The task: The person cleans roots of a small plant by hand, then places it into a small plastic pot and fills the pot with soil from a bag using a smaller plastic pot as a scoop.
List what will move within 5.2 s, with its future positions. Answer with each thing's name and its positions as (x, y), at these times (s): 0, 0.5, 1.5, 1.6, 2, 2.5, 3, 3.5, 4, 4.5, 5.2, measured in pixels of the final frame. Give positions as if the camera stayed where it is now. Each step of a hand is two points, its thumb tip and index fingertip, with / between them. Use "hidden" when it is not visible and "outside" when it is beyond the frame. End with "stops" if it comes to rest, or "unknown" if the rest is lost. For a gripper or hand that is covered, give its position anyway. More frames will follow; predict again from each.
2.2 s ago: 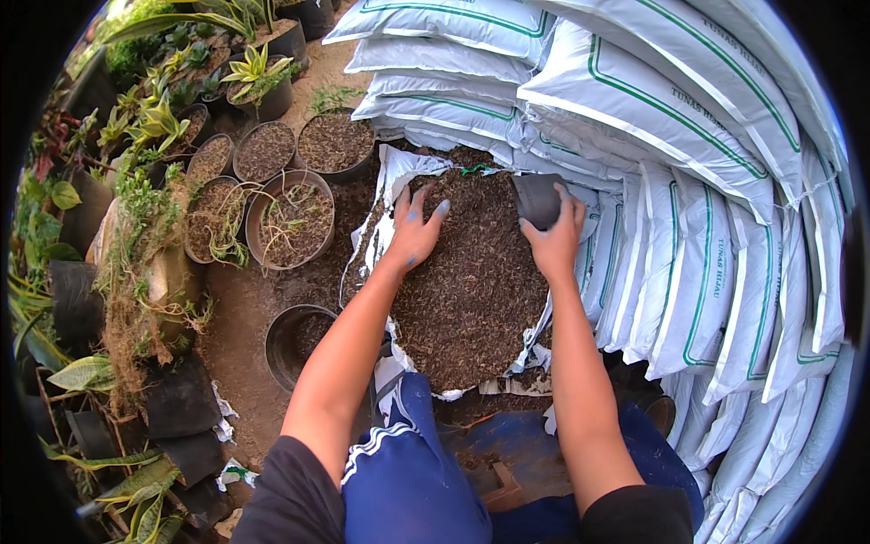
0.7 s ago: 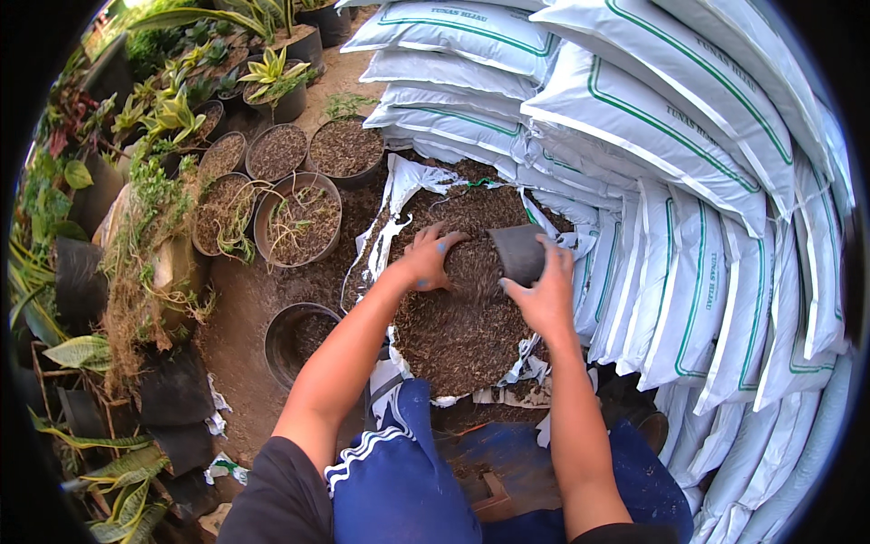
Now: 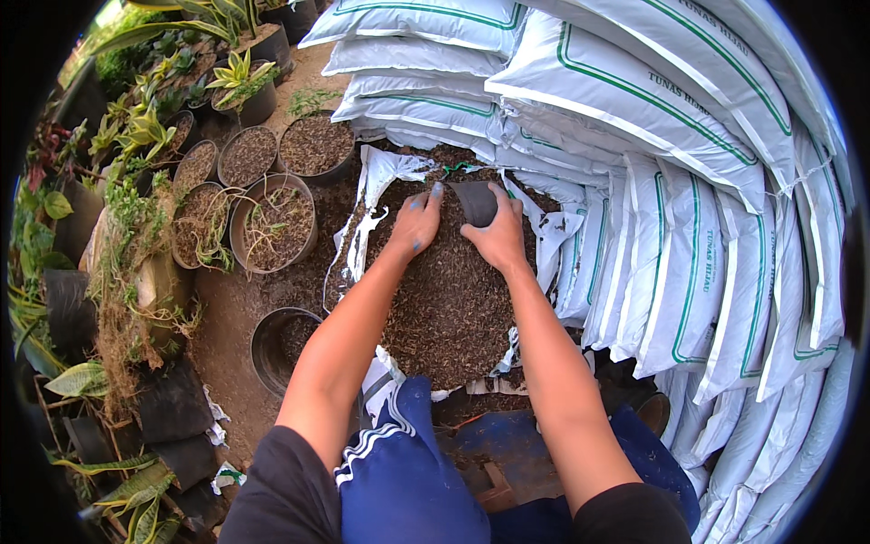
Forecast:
small black plastic pot: (476, 203) (523, 251) (511, 228) (515, 232) (528, 283) (507, 227) (531, 232) (477, 186) (495, 232) (509, 284) (531, 220)
left hand: (438, 187)/(427, 194) (411, 221)/(421, 226) (445, 210)/(454, 214) (444, 225)/(451, 222) (438, 268)/(408, 239) (436, 212)/(431, 205) (429, 225)/(416, 205) (446, 192)/(421, 174) (440, 260)/(433, 235) (446, 262)/(415, 233) (419, 223)/(403, 217)
right hand: (465, 229)/(495, 185) (520, 292)/(544, 249) (505, 265)/(525, 212) (518, 278)/(538, 224) (500, 303)/(539, 274) (494, 257)/(522, 217) (520, 271)/(544, 230) (473, 212)/(490, 173) (506, 279)/(502, 230) (485, 306)/(524, 272) (527, 267)/(546, 212)

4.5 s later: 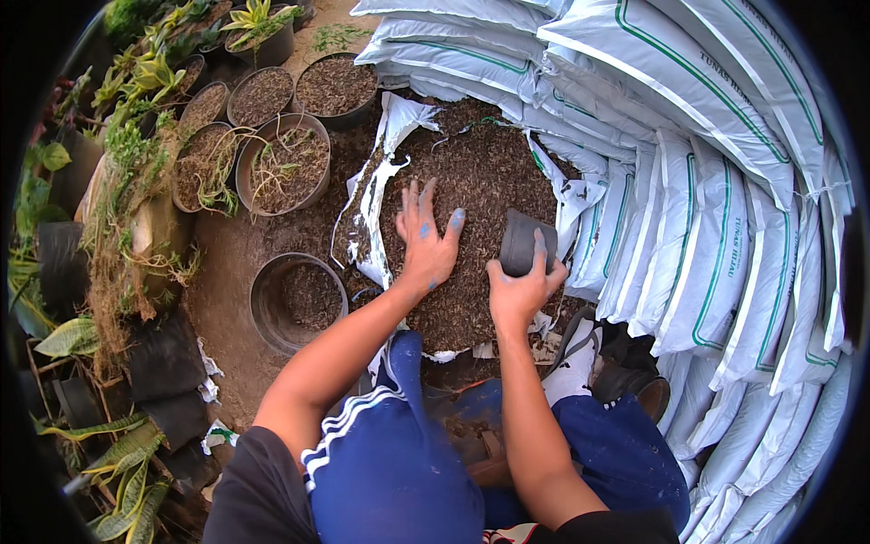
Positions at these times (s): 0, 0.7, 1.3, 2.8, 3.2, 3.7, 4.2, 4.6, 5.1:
small black plastic pot: (526, 243) (560, 177) (488, 151) (519, 218) (508, 185) (553, 187) (553, 179) (621, 188) (534, 250)
left hand: (462, 214)/(431, 182) (438, 170)/(419, 165) (442, 136)/(441, 143) (461, 271)/(455, 202) (450, 241)/(471, 170) (448, 240)/(432, 175) (461, 244)/(461, 202) (467, 230)/(464, 203) (465, 300)/(455, 243)
right hand: (499, 264)/(543, 233) (551, 226)/(577, 169) (480, 181)/(499, 137) (498, 271)/(537, 222) (499, 220)/(530, 170) (532, 216)/(580, 176) (542, 226)/(583, 157) (602, 236)/(656, 164) (520, 258)/(565, 221)

